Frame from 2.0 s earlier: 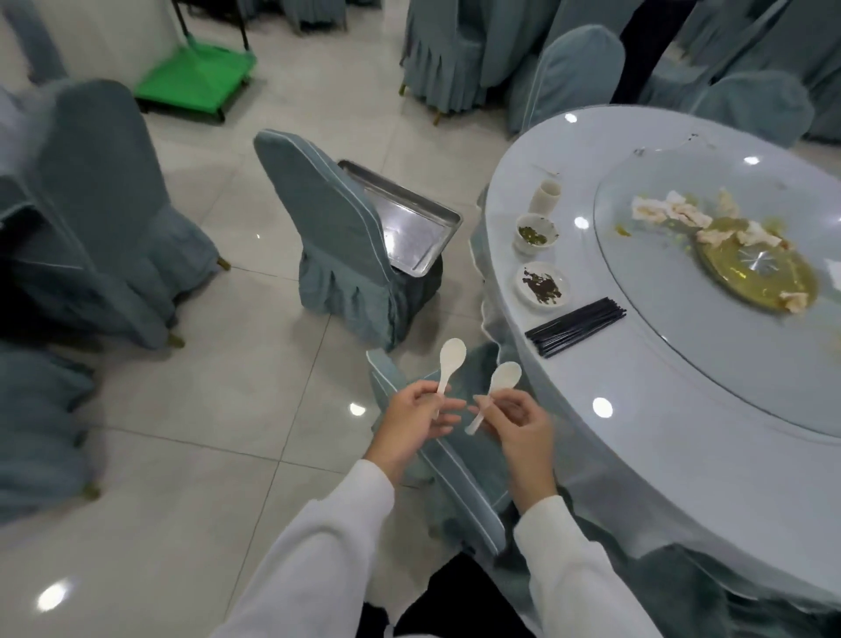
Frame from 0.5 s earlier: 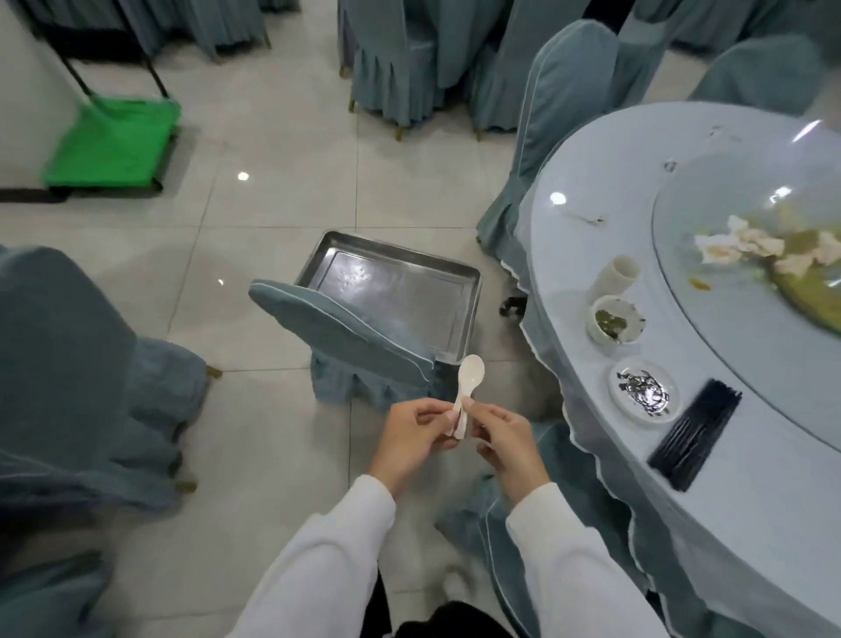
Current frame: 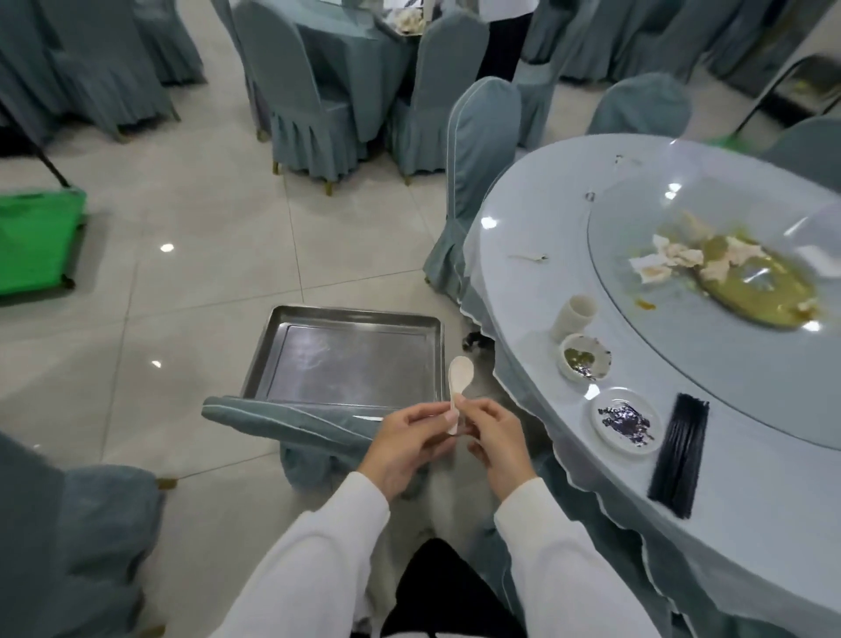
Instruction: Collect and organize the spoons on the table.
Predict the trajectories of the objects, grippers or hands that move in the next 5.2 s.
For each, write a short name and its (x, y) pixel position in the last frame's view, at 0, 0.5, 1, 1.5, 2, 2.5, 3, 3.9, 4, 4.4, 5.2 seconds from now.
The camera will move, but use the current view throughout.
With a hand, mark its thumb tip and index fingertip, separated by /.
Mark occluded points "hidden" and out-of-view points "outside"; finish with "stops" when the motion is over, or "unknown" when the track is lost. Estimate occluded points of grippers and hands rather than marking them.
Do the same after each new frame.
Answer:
stack of white spoons: (459, 385) (470, 300) (470, 256) (458, 261) (441, 265) (359, 292) (203, 371) (74, 293) (80, 272) (148, 237) (206, 153)
white spoon with dark specks: (531, 258) (531, 258) (525, 258) (519, 258) (496, 262) (413, 293) (227, 356) (94, 295) (101, 277) hidden hidden
left hand: (454, 415)/(455, 407) (470, 320)/(466, 322) (474, 274)/(469, 275) (464, 279)/(457, 281) (446, 284)/(444, 284) (361, 323)/(360, 319) (209, 411)/(211, 403) (61, 308)/(70, 307) (68, 286)/(78, 285) (131, 250)/(142, 249) (186, 159)/(190, 168)
right hand: (455, 401)/(459, 413) (493, 305)/(488, 308) (520, 240)/(519, 241) (526, 251)/(524, 252) (498, 244)/(499, 245) (419, 301)/(432, 298) (228, 380)/(222, 384) (75, 302)/(79, 305) (81, 281)/(84, 283) (141, 247)/(141, 248) (196, 163)/(196, 167)

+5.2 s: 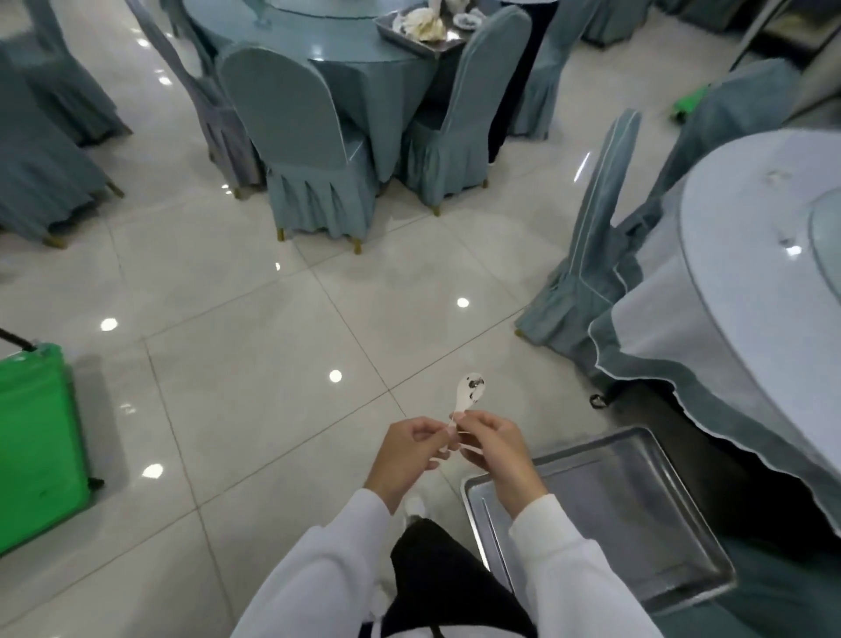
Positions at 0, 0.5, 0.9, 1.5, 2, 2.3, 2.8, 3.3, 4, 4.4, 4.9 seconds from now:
stack of white spoons: (465, 399) (485, 262) (549, 222) (637, 180) (677, 165) (710, 164) (742, 171) (739, 180) (730, 155) (692, 125) (643, 82)
white spoon with heavy dark residue: (784, 239) (784, 239) (784, 239) (784, 239) (784, 239) (784, 239) (778, 234) (760, 243) (756, 196) (710, 169) (646, 118)
left hand: (452, 427)/(454, 433) (474, 281)/(472, 288) (537, 241)/(535, 244) (623, 191)/(621, 195) (666, 173)/(662, 178) (700, 170)/(698, 174) (734, 176)/(728, 181) (732, 184)/(727, 187) (720, 161)/(718, 165) (679, 134)/(679, 136) (632, 93)/(629, 97)
right hand: (454, 418)/(451, 421) (475, 276)/(471, 281) (549, 245)/(543, 241) (638, 209)/(632, 207) (693, 198)/(689, 193) (745, 193)/(738, 190) (787, 218)/(790, 217) (786, 230)/(783, 230) (764, 168)/(764, 172) (708, 138)/(711, 142) (640, 86)/(638, 97)

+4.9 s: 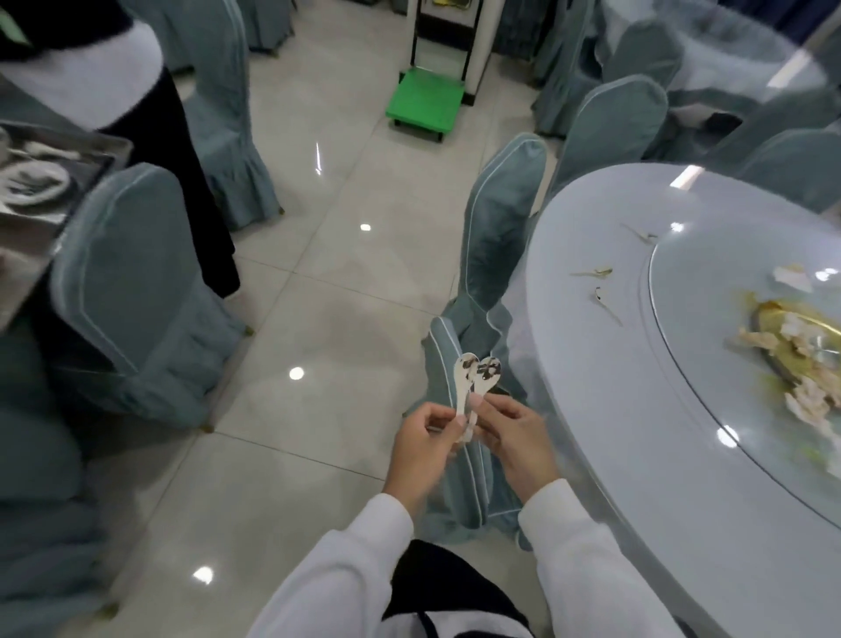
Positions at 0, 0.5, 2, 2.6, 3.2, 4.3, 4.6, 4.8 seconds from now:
stack of white spoons: (464, 379) (387, 318) (498, 193) (547, 206) (582, 214) (564, 195) stops
white spoon with heavy dark residue: (481, 387) (394, 323) hidden hidden hidden hidden hidden hidden
white spoon with dark stain: (603, 304) (603, 304) (603, 304) (603, 304) (598, 304) (561, 201) (561, 201) hidden
left hand: (463, 417)/(461, 419) (390, 343)/(385, 347) (483, 198)/(480, 203) (531, 211)/(528, 215) (572, 217)/(567, 224) (551, 189)/(544, 200) (551, 192)/(543, 206) (553, 199)/(548, 208)
right hand: (470, 401)/(468, 401) (390, 326)/(393, 338) (501, 201)/(492, 205) (574, 267)/(572, 265) (610, 312)/(609, 308) (549, 201)/(547, 198) (553, 199)/(547, 204) (573, 222)/(563, 224)

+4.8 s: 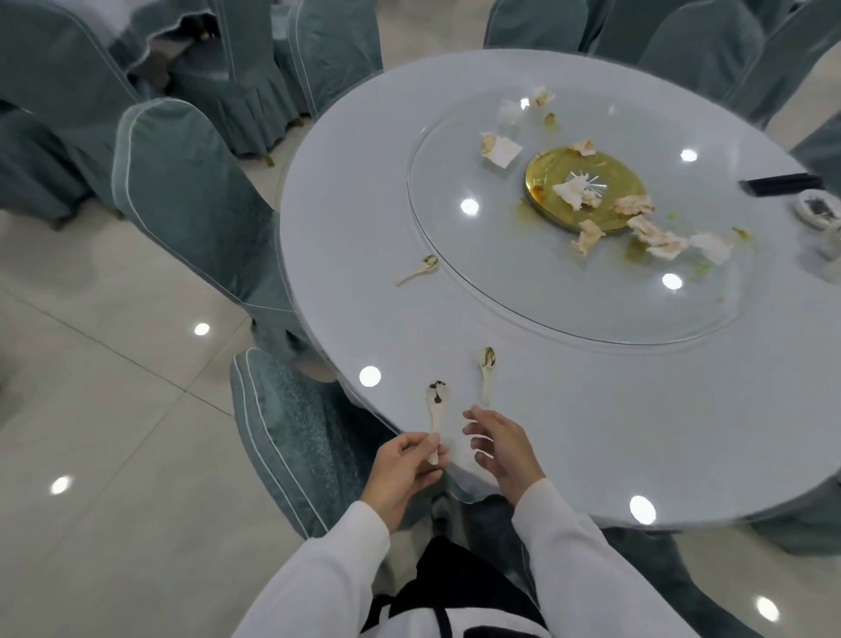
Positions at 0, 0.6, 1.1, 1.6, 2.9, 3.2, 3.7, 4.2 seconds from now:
stack of white spoons: (436, 408) (402, 382) (391, 374) (301, 355) (172, 243) (241, 228) (309, 223) (338, 210)
white spoon with green residue: (486, 371) (486, 368) (476, 355) (337, 347) hidden hidden hidden hidden
left hand: (437, 436)/(440, 441) (406, 409)/(410, 420) (395, 400)/(402, 411) (298, 389)/(305, 395) (174, 264)/(185, 274) (234, 248)/(245, 258) (296, 239)/(300, 249) (323, 223)/(324, 231)
right hand: (473, 410)/(463, 419) (477, 392)/(483, 393) (467, 384)/(467, 388) (331, 401)/(334, 404) (208, 271)/(210, 286) (325, 284)/(320, 287) (385, 292)/(388, 293) (399, 271)/(397, 282)

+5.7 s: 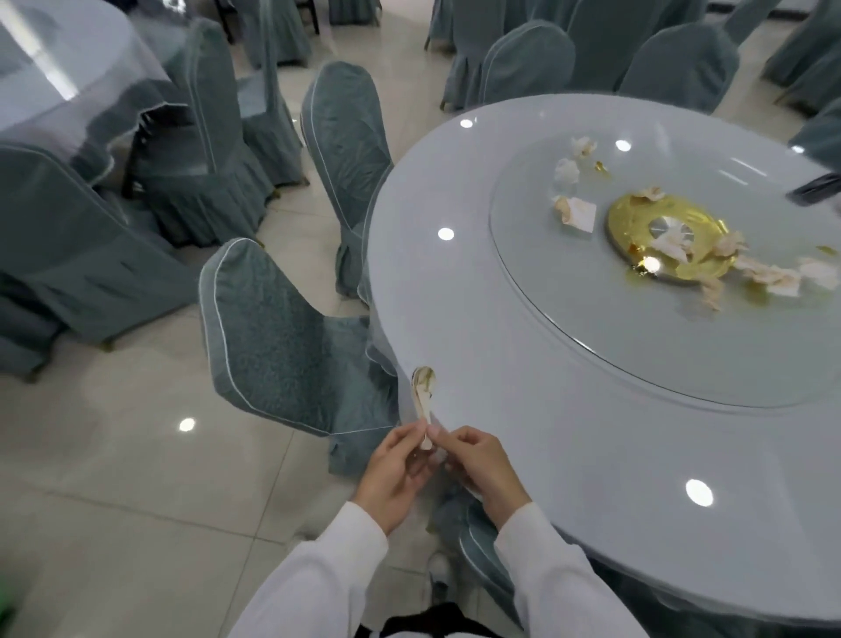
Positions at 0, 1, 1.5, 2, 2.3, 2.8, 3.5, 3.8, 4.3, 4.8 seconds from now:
stack of white spoons: (423, 396) (201, 328) (184, 229) (264, 206) (275, 189) (275, 129) (348, 76) (358, 62) (366, 29) (406, 20)
left hand: (427, 426)/(426, 428) (171, 361)/(195, 363) (168, 260)/(176, 263) (236, 219)/(238, 233) (254, 191)/(262, 207) (259, 136)/(263, 145) (341, 75)/(342, 90) (355, 64)/(355, 79) (362, 30)/(357, 40) (401, 26)/(399, 36)
right hand: (428, 426)/(437, 449) (189, 343)/(197, 359) (168, 245)/(175, 262) (243, 213)/(247, 222) (259, 200)/(261, 201) (258, 134)/(262, 135) (337, 80)/(340, 84) (347, 60)/(351, 65) (356, 24)/(357, 32) (391, 13)/(390, 24)

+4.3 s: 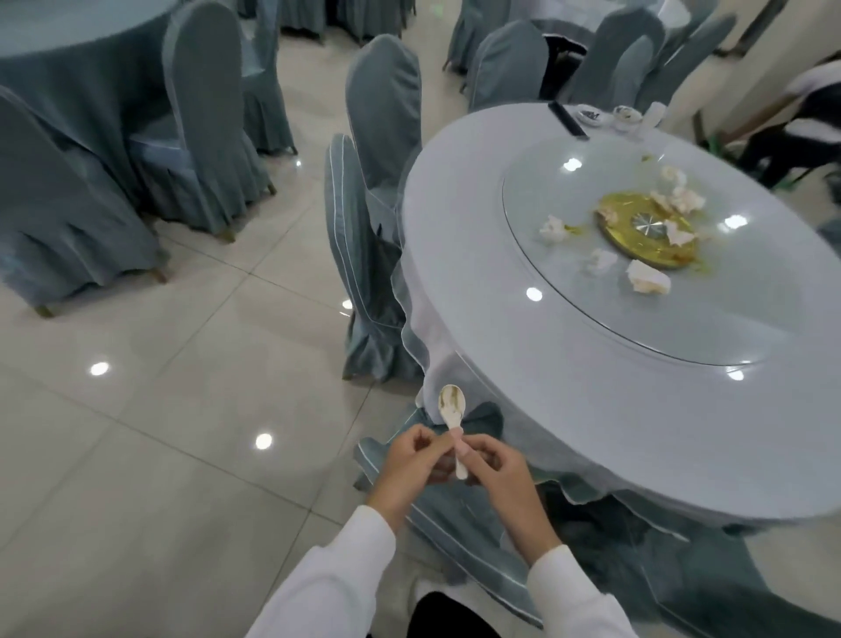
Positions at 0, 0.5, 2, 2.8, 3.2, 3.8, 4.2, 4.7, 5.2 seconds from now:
stack of white spoons: (455, 420) (419, 329) (342, 113) (349, 55) (333, 19) outside outside outside (496, 15)
left hand: (460, 428)/(453, 447) (421, 343)/(423, 356) (339, 123)/(342, 133) (345, 63)/(345, 75) (329, 23)/(330, 32) outside/(359, 0) outside outside/(449, 5) (480, 10)/(478, 12)
right hand: (456, 440)/(447, 441) (422, 352)/(416, 364) (329, 128)/(328, 139) (338, 60)/(337, 70) (337, 34)/(334, 35) (355, 4)/(354, 3) (397, 2)/(398, 3) (447, 1)/(448, 5) (480, 16)/(480, 20)

